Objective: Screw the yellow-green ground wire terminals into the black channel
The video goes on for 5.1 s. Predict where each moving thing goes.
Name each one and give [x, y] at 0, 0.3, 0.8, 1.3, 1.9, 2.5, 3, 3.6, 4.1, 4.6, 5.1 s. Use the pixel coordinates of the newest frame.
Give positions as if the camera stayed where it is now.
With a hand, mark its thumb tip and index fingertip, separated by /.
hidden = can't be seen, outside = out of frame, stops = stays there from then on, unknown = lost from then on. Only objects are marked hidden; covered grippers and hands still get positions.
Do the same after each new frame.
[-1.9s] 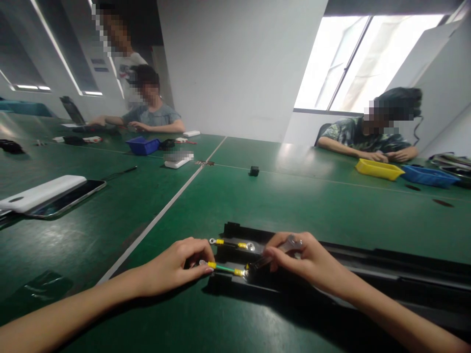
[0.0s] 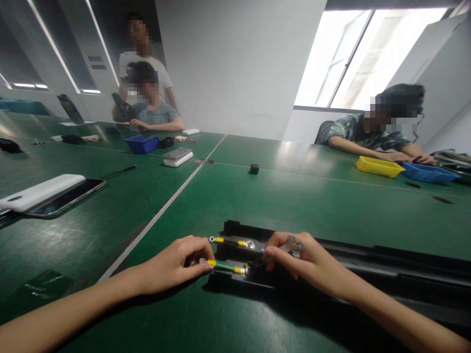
small metal wrench: [275, 254] [279, 255] [281, 260] [278, 250] [275, 250] [274, 253] [277, 255] [280, 260] [283, 263] [282, 252] [277, 251]
right hand: [265, 249]/[268, 266] [264, 257]/[269, 266] [265, 273]/[274, 275] [266, 244]/[265, 252] [264, 246]/[268, 257] [263, 250]/[264, 260] [263, 256]/[265, 263] [263, 261]/[267, 269] [265, 266]/[272, 275] [265, 248]/[271, 263] [265, 253]/[270, 258]

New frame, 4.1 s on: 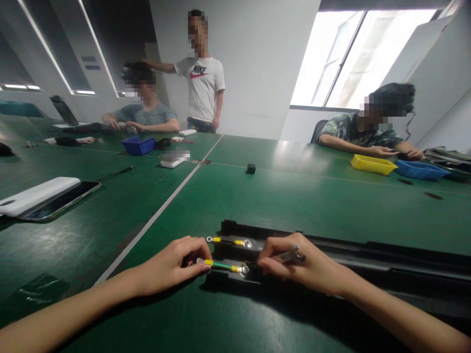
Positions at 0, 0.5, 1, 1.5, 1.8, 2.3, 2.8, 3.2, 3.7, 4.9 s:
small metal wrench: [277, 260] [277, 249] [272, 249] [272, 253] [276, 256] [276, 259] [276, 260] [276, 248] [272, 253] [280, 266]
right hand: [260, 263]/[267, 272] [260, 246]/[266, 261] [260, 251]/[265, 256] [258, 255]/[264, 262] [260, 261]/[267, 269] [261, 265]/[266, 269] [260, 267]/[267, 271] [261, 247]/[266, 257] [258, 258]/[261, 265] [257, 284]/[254, 279]

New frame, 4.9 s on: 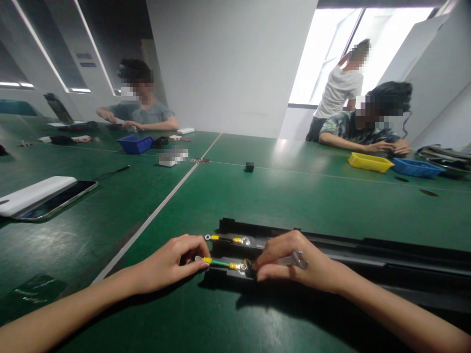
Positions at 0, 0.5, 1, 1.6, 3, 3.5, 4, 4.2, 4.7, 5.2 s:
small metal wrench: [277, 262] [276, 257] [273, 251] stops
left hand: [207, 261]/[206, 264] [207, 262]/[205, 264] [207, 261]/[205, 263] [206, 260]/[206, 261] [201, 249]/[206, 258] [201, 250]/[206, 258] [201, 252]/[205, 260] stops
right hand: [256, 281]/[252, 275] [256, 266]/[257, 271] [255, 252]/[259, 265] [260, 264]/[261, 265] [262, 260]/[256, 263] stops

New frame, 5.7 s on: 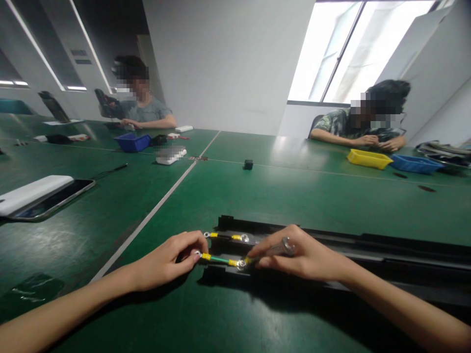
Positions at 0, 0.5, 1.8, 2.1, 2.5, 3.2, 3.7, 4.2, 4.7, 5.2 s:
small metal wrench: [269, 252] [270, 261] [270, 256] [272, 239] [268, 240] [266, 248] [270, 255] [271, 260] [271, 243] [270, 243]
right hand: [261, 266]/[248, 261] [260, 275]/[248, 267] [258, 270]/[255, 270] [264, 241]/[265, 254] [261, 243]/[254, 247] [257, 256]/[254, 257] [257, 269]/[256, 263] [258, 279]/[258, 269] [260, 248]/[261, 257] [259, 249]/[258, 256]

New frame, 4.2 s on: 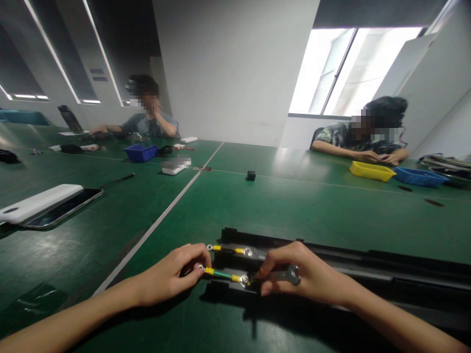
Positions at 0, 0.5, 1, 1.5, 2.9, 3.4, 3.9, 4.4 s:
small metal wrench: [274, 277] [274, 258] [272, 259] [271, 261] [273, 267] [274, 273] stops
right hand: [262, 297]/[261, 286] [263, 264]/[264, 272] [262, 264]/[261, 272] [262, 268]/[259, 274] [261, 281]/[256, 277] [261, 292]/[255, 282] [261, 296]/[255, 284] [260, 297]/[255, 284]

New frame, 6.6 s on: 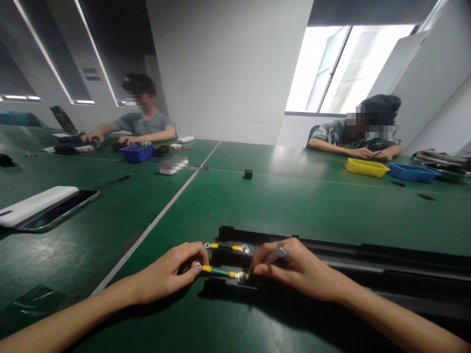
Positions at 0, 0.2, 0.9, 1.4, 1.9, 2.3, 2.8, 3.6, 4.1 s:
right hand: [254, 268]/[253, 271] [254, 264]/[254, 273] [256, 273]/[255, 277] [256, 266]/[253, 272] [259, 265]/[258, 274] [257, 267]/[255, 275] [259, 269]/[258, 278] [259, 270]/[261, 280] [259, 276]/[255, 279]

